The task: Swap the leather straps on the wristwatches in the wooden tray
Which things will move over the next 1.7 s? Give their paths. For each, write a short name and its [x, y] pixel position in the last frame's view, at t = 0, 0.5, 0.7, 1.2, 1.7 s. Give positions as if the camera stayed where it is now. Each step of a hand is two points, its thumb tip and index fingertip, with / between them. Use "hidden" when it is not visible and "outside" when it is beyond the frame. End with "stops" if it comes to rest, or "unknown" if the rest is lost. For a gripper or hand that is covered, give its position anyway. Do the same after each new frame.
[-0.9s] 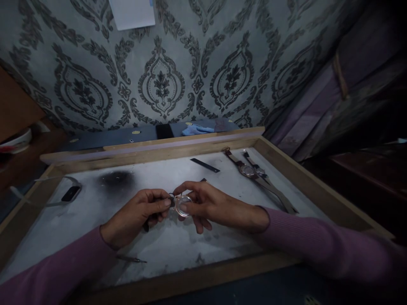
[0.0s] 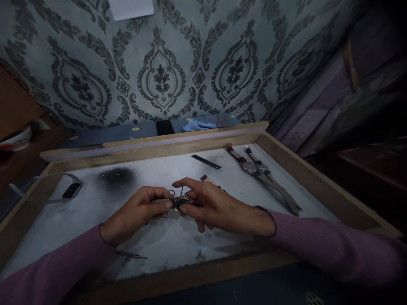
right hand: [181, 209]/[169, 188] [179, 208]/[169, 189] [177, 204]/[171, 193] [174, 199]/[174, 199] [171, 197]/[173, 197]

